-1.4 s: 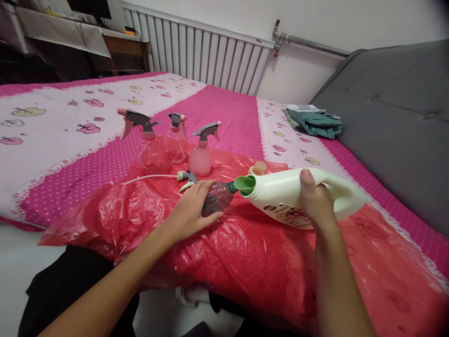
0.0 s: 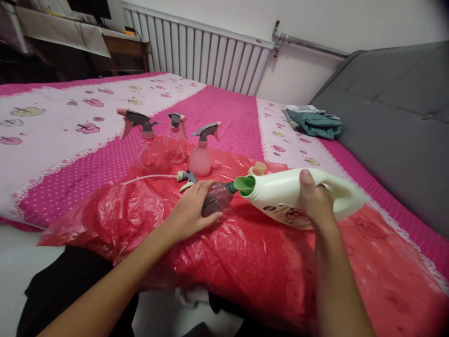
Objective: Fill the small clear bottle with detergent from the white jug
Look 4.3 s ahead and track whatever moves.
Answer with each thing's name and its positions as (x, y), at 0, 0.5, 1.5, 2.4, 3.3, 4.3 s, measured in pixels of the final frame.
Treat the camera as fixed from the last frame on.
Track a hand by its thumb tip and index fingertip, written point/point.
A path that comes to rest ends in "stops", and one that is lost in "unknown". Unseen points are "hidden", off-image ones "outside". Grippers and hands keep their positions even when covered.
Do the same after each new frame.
right hand: (303, 169)/(297, 182) (303, 169)/(296, 183) (304, 171)/(298, 184) (305, 172)/(304, 187) stops

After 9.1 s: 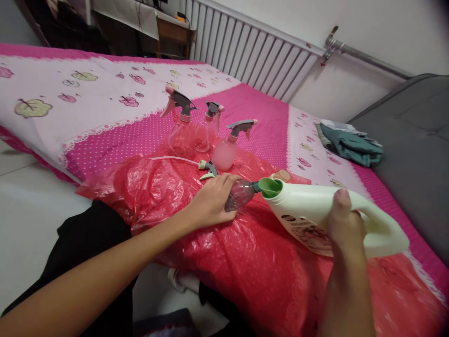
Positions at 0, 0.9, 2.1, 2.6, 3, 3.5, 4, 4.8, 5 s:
white detergent jug with green spout: (330, 219) (330, 219) (329, 219) (329, 219) (329, 219) (329, 219) (329, 219) (325, 216) (321, 216)
right hand: (337, 191)/(331, 205) (338, 191)/(332, 205) (338, 192)/(333, 206) (338, 192)/(331, 205) (337, 192)/(332, 205) (337, 192)/(332, 205) (338, 191)/(332, 205) (338, 189)/(327, 201) (337, 186)/(323, 198)

